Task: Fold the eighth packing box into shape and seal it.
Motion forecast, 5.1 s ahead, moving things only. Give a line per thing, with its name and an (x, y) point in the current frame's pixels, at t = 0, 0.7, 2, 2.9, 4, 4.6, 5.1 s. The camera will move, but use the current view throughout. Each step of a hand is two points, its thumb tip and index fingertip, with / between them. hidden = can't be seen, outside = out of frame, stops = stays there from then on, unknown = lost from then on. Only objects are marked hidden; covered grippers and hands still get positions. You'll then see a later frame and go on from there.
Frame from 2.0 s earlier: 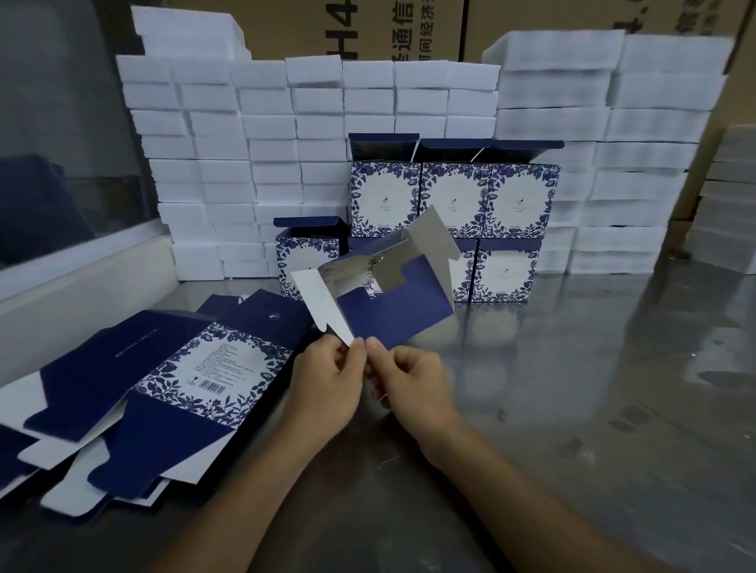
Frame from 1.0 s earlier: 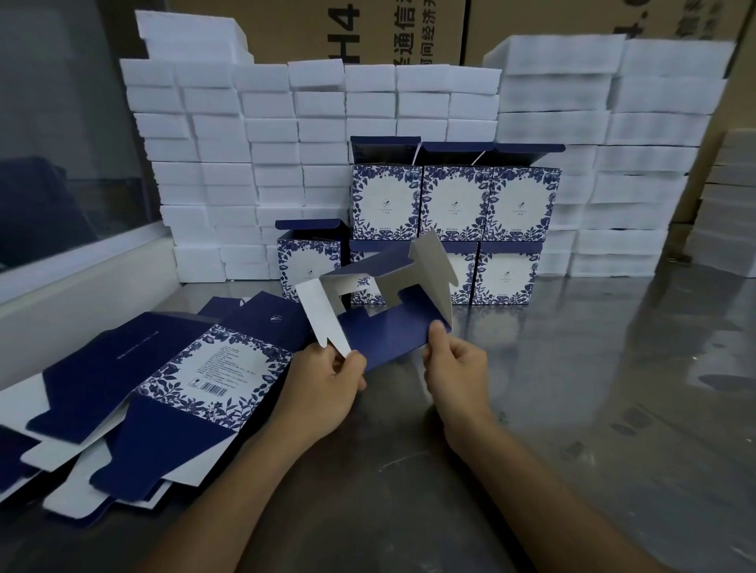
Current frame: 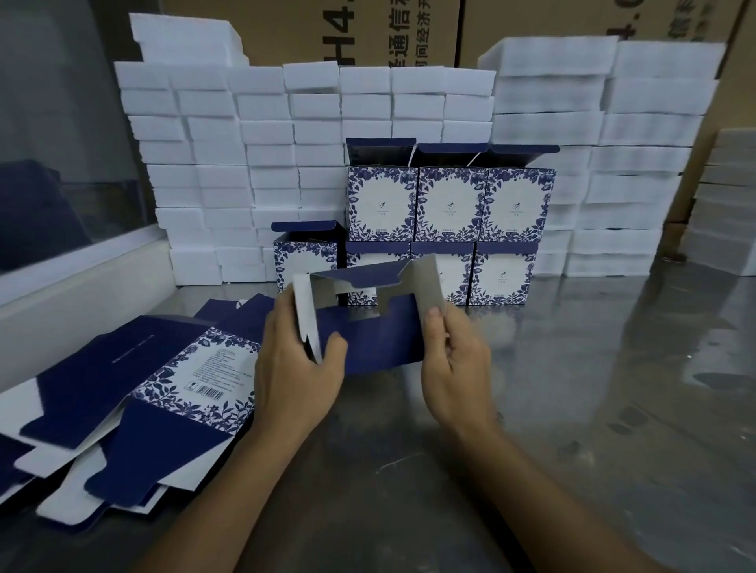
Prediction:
navy and white floral packing box: (367, 318) (357, 327) (365, 329) (369, 328) (384, 336) (382, 337) (388, 332)
left hand: (337, 332)/(309, 292) (337, 298)/(321, 286) (361, 318)/(355, 313) (361, 322)/(354, 317) (359, 339)/(343, 335) (346, 330)/(331, 359) (353, 347)/(333, 381)
right hand: (434, 310)/(422, 334) (400, 325)/(402, 300) (398, 338)/(412, 353) (387, 360)/(401, 344) (425, 305)/(425, 331) stops

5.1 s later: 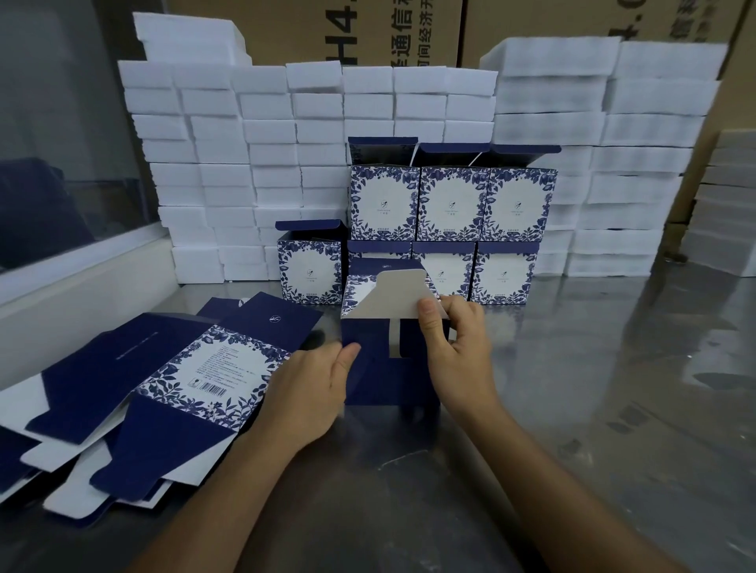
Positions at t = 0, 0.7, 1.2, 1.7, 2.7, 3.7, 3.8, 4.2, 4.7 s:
navy and white floral packing box: (390, 331) (387, 332) (380, 333) (382, 312) (377, 331) (369, 335) (370, 335) (373, 296) (368, 313)
left hand: (355, 345)/(335, 379) (359, 346)/(343, 353) (351, 329)/(351, 302) (351, 322)/(358, 311) (343, 323)/(348, 309) (358, 353)/(320, 300) (360, 355)/(321, 299) (344, 327)/(323, 318) (349, 332)/(311, 305)
right hand: (428, 302)/(431, 330) (435, 303)/(420, 321) (409, 323)/(400, 315) (373, 327)/(366, 324) (413, 317)/(410, 317) (381, 351)/(419, 303) (380, 351)/(416, 304) (410, 328)/(419, 322) (413, 348)/(419, 312)

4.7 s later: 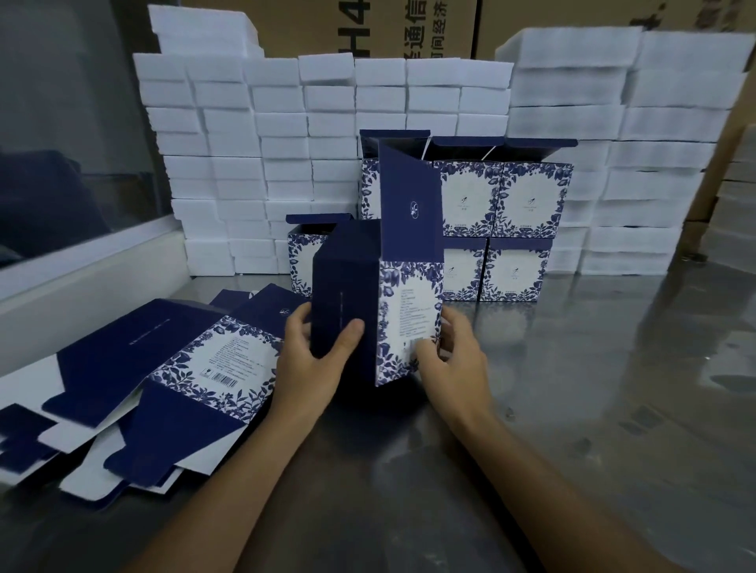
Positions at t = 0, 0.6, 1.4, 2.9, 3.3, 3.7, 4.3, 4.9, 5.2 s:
navy and white floral packing box: (378, 307) (395, 319) (375, 300) (402, 318) (394, 314) (396, 314) (377, 303) (377, 311) (385, 313)
left hand: (358, 325)/(320, 298) (373, 332)/(355, 319) (382, 363)/(318, 275) (402, 386)/(353, 282) (402, 350)/(349, 289) (352, 297)/(364, 312) (355, 323)/(351, 346) (335, 320)/(325, 349) (331, 314)/(318, 352)
right hand: (423, 343)/(428, 307) (449, 294)/(408, 304) (403, 311)/(396, 361) (460, 323)/(468, 349) (440, 295)/(429, 307) (442, 287)/(428, 290) (433, 292)/(428, 284) (450, 290)/(434, 288) (468, 285)/(448, 299)

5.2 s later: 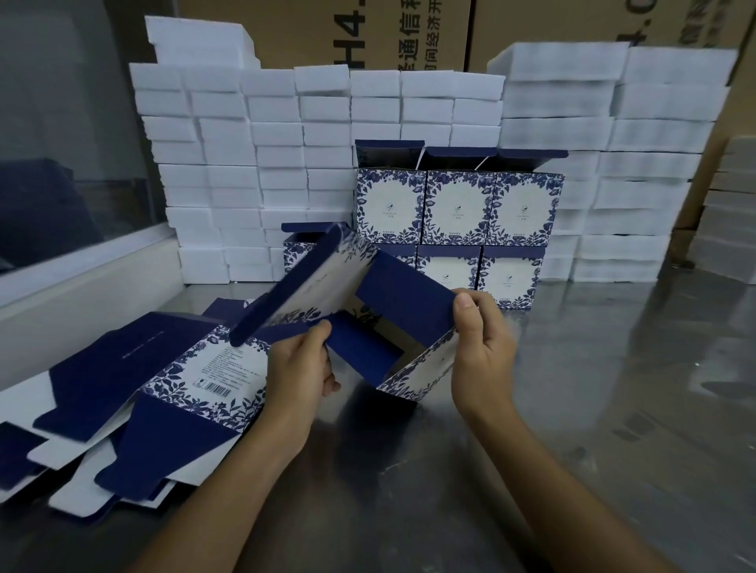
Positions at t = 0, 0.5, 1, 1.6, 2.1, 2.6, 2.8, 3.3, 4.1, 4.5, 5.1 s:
navy and white floral packing box: (380, 323) (392, 325) (380, 328) (363, 310) (387, 340) (390, 348) (386, 348) (383, 343) (385, 347) stops
left hand: (326, 324)/(313, 362) (324, 307)/(325, 321) (307, 314)/(335, 312) (328, 302)/(320, 313) (336, 297)/(338, 337) (339, 305)/(359, 304) (337, 308)/(343, 293) (360, 325)/(365, 305) (351, 322)/(358, 307) (343, 318)/(351, 304) (367, 325)/(346, 280)
right hand: (462, 295)/(442, 308) (471, 284)/(442, 307) (450, 298)/(425, 311) (431, 321)/(425, 320) (453, 298)/(424, 321) (445, 304)/(439, 327) (439, 304)/(433, 294) (380, 326)/(371, 314) (413, 316)/(410, 315) (435, 309)/(424, 315) (424, 320)/(458, 279)

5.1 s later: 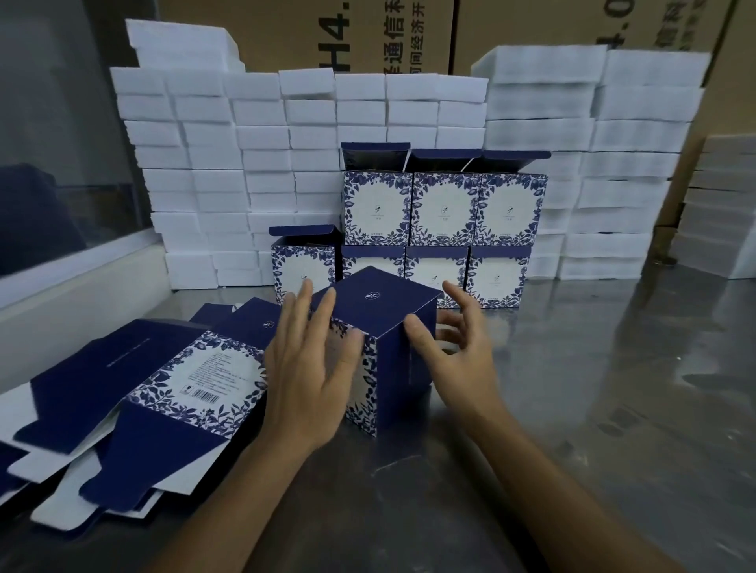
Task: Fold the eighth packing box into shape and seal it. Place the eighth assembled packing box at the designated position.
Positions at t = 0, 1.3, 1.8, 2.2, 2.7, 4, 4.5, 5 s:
navy and white floral packing box: (378, 348) (376, 351) (376, 350) (379, 349) (375, 348) (242, 190) (291, 186) (307, 204)
left hand: (355, 328)/(333, 282) (357, 327)/(364, 307) (336, 323)/(349, 311) (333, 321)/(345, 309) (322, 329)/(338, 306) (292, 191)/(193, 162) (332, 186)/(264, 149) (333, 255)/(301, 210)
right hand: (411, 321)/(444, 280) (377, 328)/(369, 318) (395, 320)/(392, 315) (419, 312)/(411, 308) (421, 314)/(416, 303) (415, 336)/(413, 360) (399, 317)/(407, 339) (399, 314)/(406, 334)

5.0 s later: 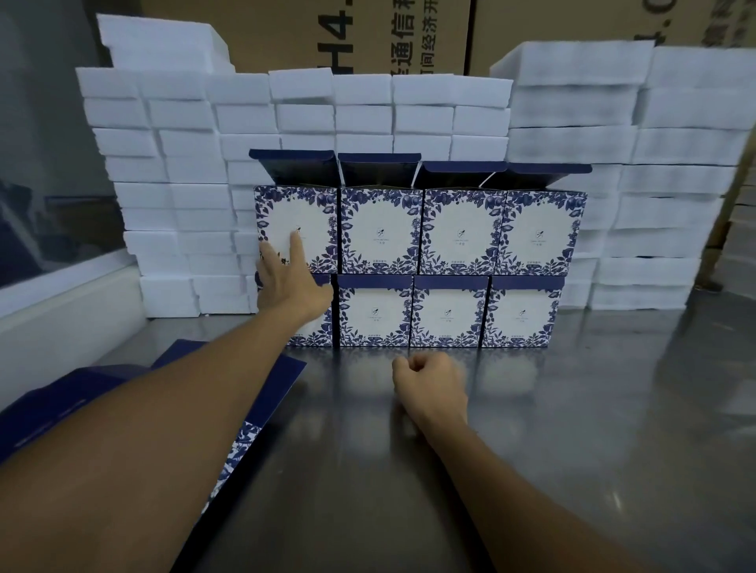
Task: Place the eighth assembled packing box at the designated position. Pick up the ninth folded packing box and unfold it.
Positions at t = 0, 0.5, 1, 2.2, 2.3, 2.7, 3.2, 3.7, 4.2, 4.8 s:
navy and white floral box blank: (242, 431) (242, 431) (242, 431) (96, 417) (106, 404) (283, 387) (399, 388) (451, 360) (357, 368) (375, 390)
left hand: (328, 284)/(291, 231) (375, 383)/(372, 369) (349, 445)/(331, 430) (216, 447)/(222, 360) (229, 451)/(238, 357) (352, 464)/(387, 390) (299, 418)/(275, 363) (334, 434)/(350, 397) (370, 422)/(385, 407) (315, 431)/(314, 401)
right hand: (405, 360)/(414, 385) (412, 371)/(420, 398) (443, 415)/(446, 443) (445, 430)/(435, 462) (442, 429)/(434, 464) (393, 430)/(372, 447) (536, 389)/(495, 407) (553, 366)/(499, 341) (400, 437)/(420, 370) (379, 469)/(421, 354)

